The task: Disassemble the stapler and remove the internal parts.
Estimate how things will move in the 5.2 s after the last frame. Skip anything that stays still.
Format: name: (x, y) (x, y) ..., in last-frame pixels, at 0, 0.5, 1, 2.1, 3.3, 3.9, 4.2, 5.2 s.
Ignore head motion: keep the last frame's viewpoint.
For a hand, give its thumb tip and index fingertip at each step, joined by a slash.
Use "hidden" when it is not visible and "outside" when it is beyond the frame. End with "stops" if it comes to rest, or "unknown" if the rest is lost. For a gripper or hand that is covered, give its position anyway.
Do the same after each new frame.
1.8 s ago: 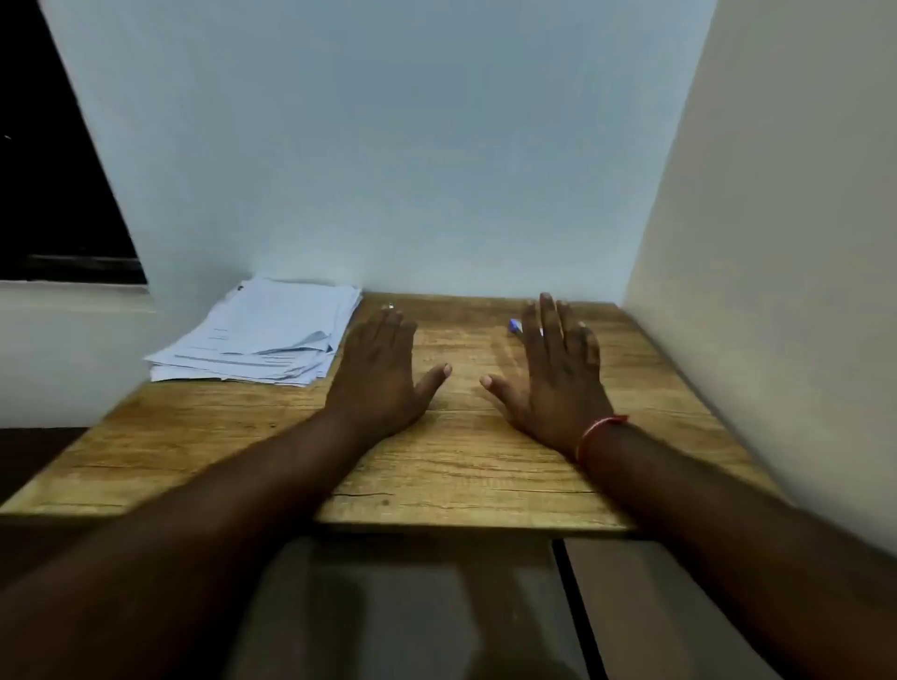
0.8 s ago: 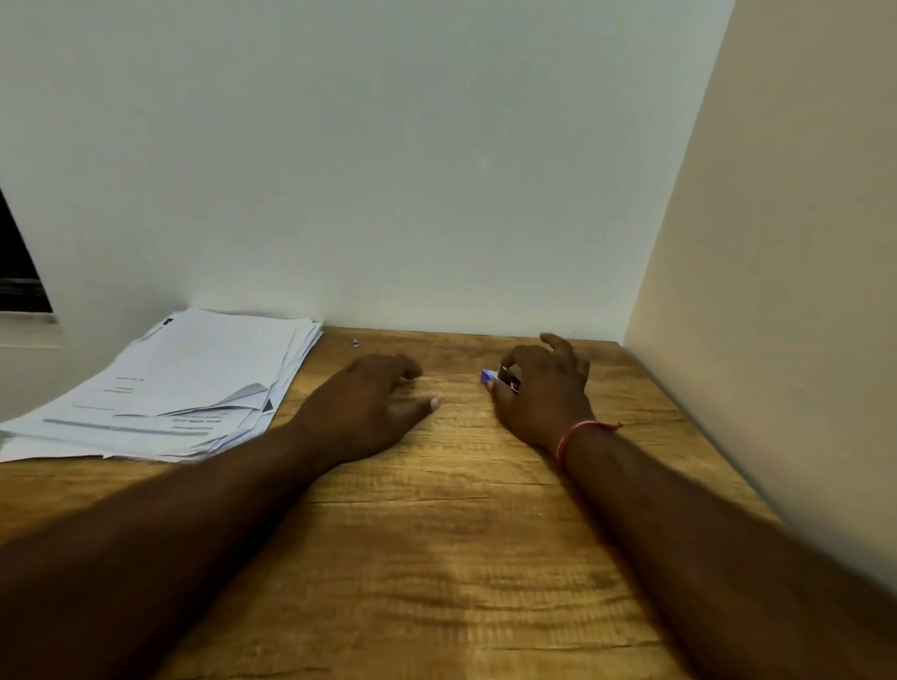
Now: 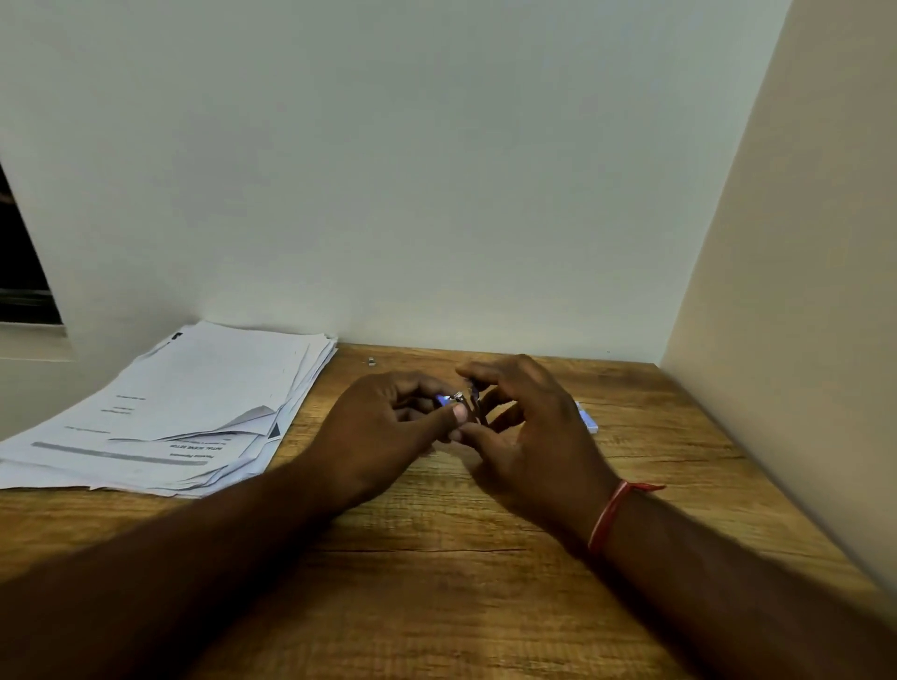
small metal stapler with blue tips: (467, 407) (457, 430) (448, 439) (472, 446) (448, 435) (452, 453) (447, 460) (439, 471)
left hand: (458, 410)/(460, 407) (425, 388)/(430, 385) (433, 389)/(441, 369) (473, 405)/(467, 395) (431, 387)/(425, 380) (428, 456)/(405, 449) (432, 472)/(418, 448) (468, 488)/(488, 453)
right hand: (459, 425)/(461, 366) (492, 406)/(503, 393) (479, 438)/(481, 413) (465, 401)/(469, 405) (489, 396)/(487, 401) (509, 429)/(510, 432) (509, 436)/(506, 437) (489, 464)/(487, 455)

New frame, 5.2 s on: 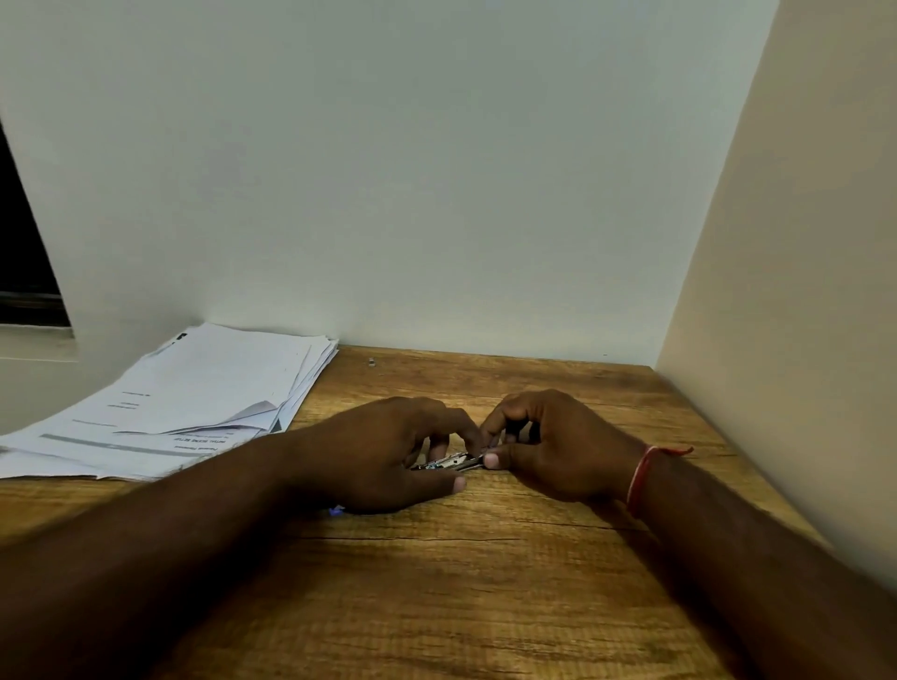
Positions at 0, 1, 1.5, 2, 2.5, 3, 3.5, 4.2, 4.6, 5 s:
small metal stapler with blue tips: (437, 464) (441, 454) (455, 444) (449, 455) (441, 431) (449, 402) (448, 423) (450, 410) (447, 425) (444, 426)
left hand: (465, 480)/(485, 447) (436, 447)/(441, 437) (437, 462)/(439, 449) (445, 447)/(447, 442) (451, 396)/(444, 409) (450, 431)/(444, 417) (433, 451)/(446, 416) (424, 402)/(436, 411) (420, 408)/(433, 414) (412, 404)/(423, 411)
right hand: (486, 459)/(485, 451) (500, 428)/(499, 427) (493, 394)/(487, 391) (494, 414)/(500, 421) (497, 399)/(497, 384) (500, 392)/(499, 372) (486, 442)/(474, 418) (499, 405)/(489, 412) (494, 414)/(484, 425) (496, 406)/(492, 412)

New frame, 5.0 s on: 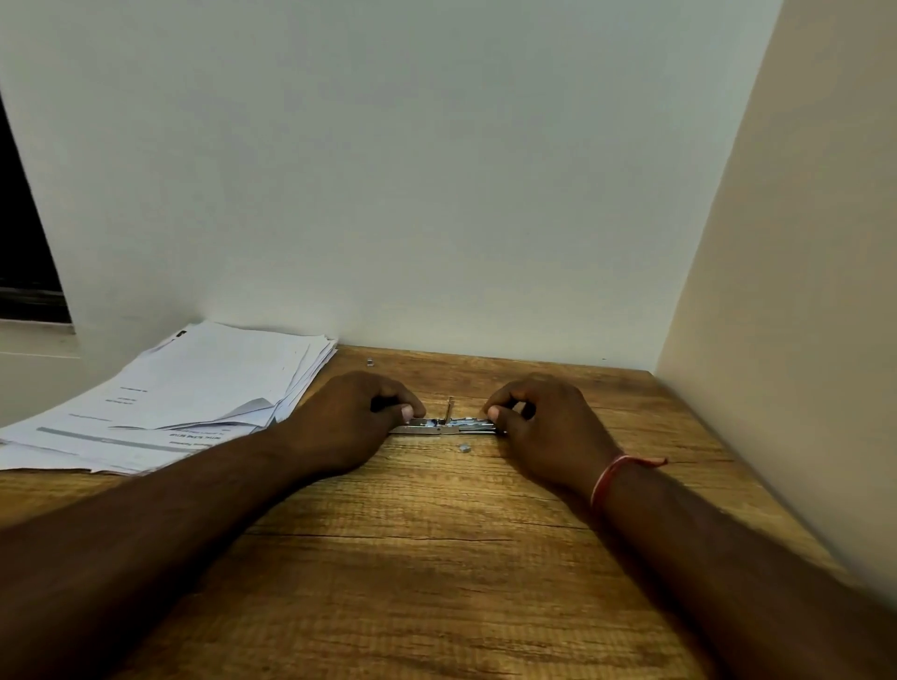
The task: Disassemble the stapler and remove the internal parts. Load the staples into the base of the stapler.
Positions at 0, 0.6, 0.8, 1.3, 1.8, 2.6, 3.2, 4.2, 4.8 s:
small blue and white staple box: hidden (569, 417) (569, 417) (567, 412) (478, 400) (466, 412) (424, 444) (417, 459) (420, 461)
left hand: (408, 403)/(419, 411) (420, 407)/(421, 408) (422, 410)/(423, 409) (423, 411)/(424, 407) (440, 380)/(427, 383) (444, 402)/(440, 417) (434, 408)/(393, 406) (423, 470)/(424, 445) (432, 472)/(448, 434)
right hand: (493, 407)/(488, 413) (453, 467)/(447, 462) (425, 506)/(419, 497) (548, 420)/(593, 418) (470, 414)/(479, 392) (453, 426)/(458, 392) (459, 459)/(459, 414) (476, 473)/(463, 431) (453, 469)/(444, 448)

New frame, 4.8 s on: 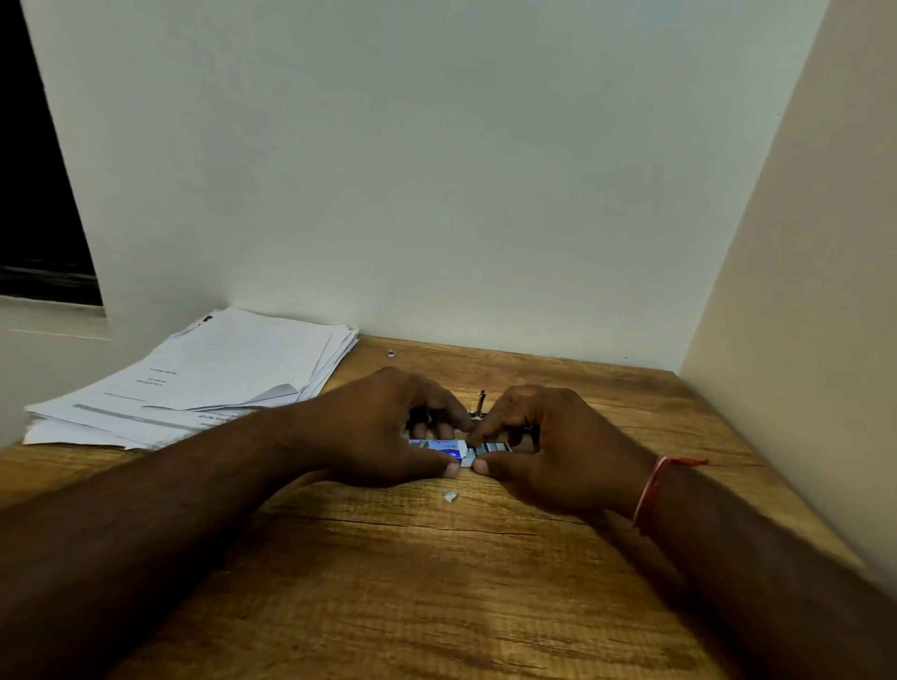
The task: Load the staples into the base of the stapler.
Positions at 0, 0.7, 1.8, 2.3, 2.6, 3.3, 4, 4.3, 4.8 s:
left hand: (456, 464)/(472, 427) (458, 468)/(473, 417) (450, 460)/(464, 424) (449, 464)/(462, 423) (446, 465)/(456, 428) (427, 464)/(432, 438) (429, 460)/(442, 430) (434, 456)/(442, 429) (425, 457)/(443, 431)
right hand: (477, 462)/(469, 440) (477, 464)/(471, 451) (449, 503)/(443, 489) (475, 447)/(476, 444) (472, 442)/(468, 432) (497, 445)/(494, 440) (502, 444)/(499, 447) (496, 468)/(492, 449) (499, 471)/(487, 446)

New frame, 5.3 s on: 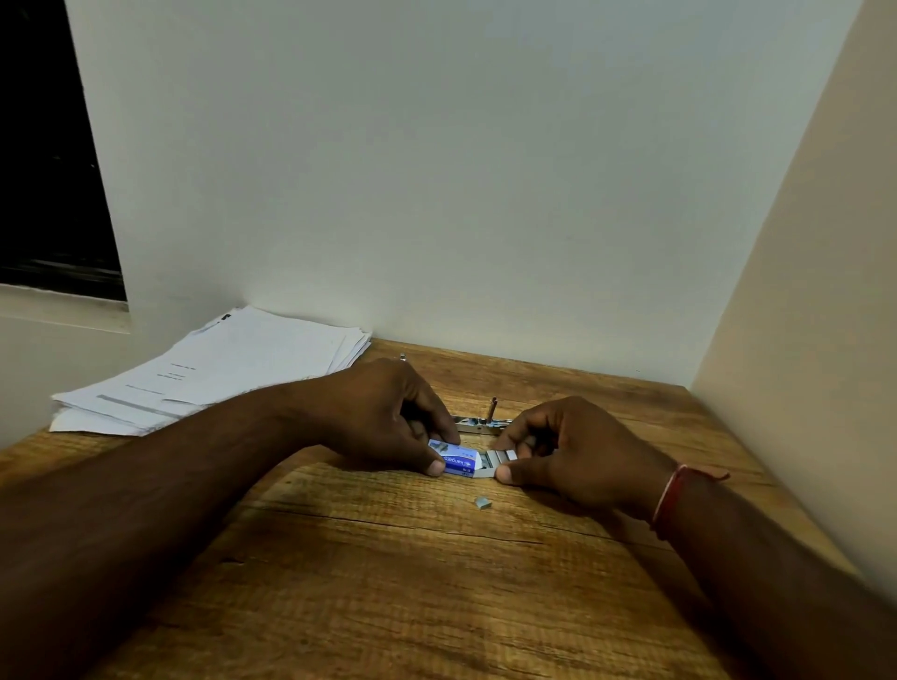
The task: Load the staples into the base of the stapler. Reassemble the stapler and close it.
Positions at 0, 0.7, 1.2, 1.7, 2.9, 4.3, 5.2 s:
small blue and white staple box: (460, 458) (468, 457) (474, 459) (477, 460) (485, 461) (604, 362) (684, 423)
left hand: (438, 459)/(455, 435) (447, 459)/(461, 433) (454, 463)/(467, 435) (458, 466)/(472, 436) (462, 440)/(483, 401) (445, 406)/(462, 392) (463, 438)/(475, 386)
right hand: (499, 472)/(501, 455) (493, 471)/(494, 452) (504, 450)/(495, 447) (507, 456)/(497, 440) (507, 484)/(474, 426) (606, 374)/(616, 374) (471, 510)/(456, 478)

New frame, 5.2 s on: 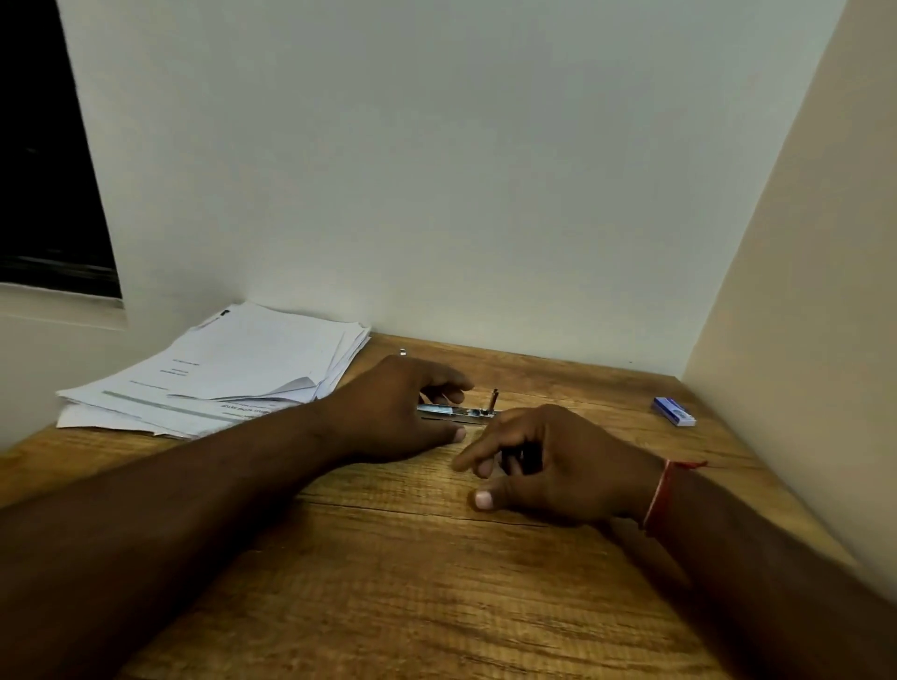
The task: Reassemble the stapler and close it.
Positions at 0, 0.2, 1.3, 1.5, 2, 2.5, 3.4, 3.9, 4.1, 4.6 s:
small metal stapler with blue tips: (472, 415) (475, 418) (485, 433) (485, 432) (484, 433) (482, 433) (484, 433) (485, 436) (489, 442) (489, 444)
left hand: (464, 428)/(475, 378) (457, 426)/(470, 385) (457, 432)/(479, 404) stops
right hand: (475, 496)/(459, 466) (483, 495)/(476, 482) (525, 420)/(513, 420) (536, 412)/(520, 409) (518, 424)/(512, 425) (520, 414)/(514, 424) (519, 417)/(512, 419) (538, 434)/(508, 432) (535, 432)/(511, 435) (530, 438)/(517, 439)

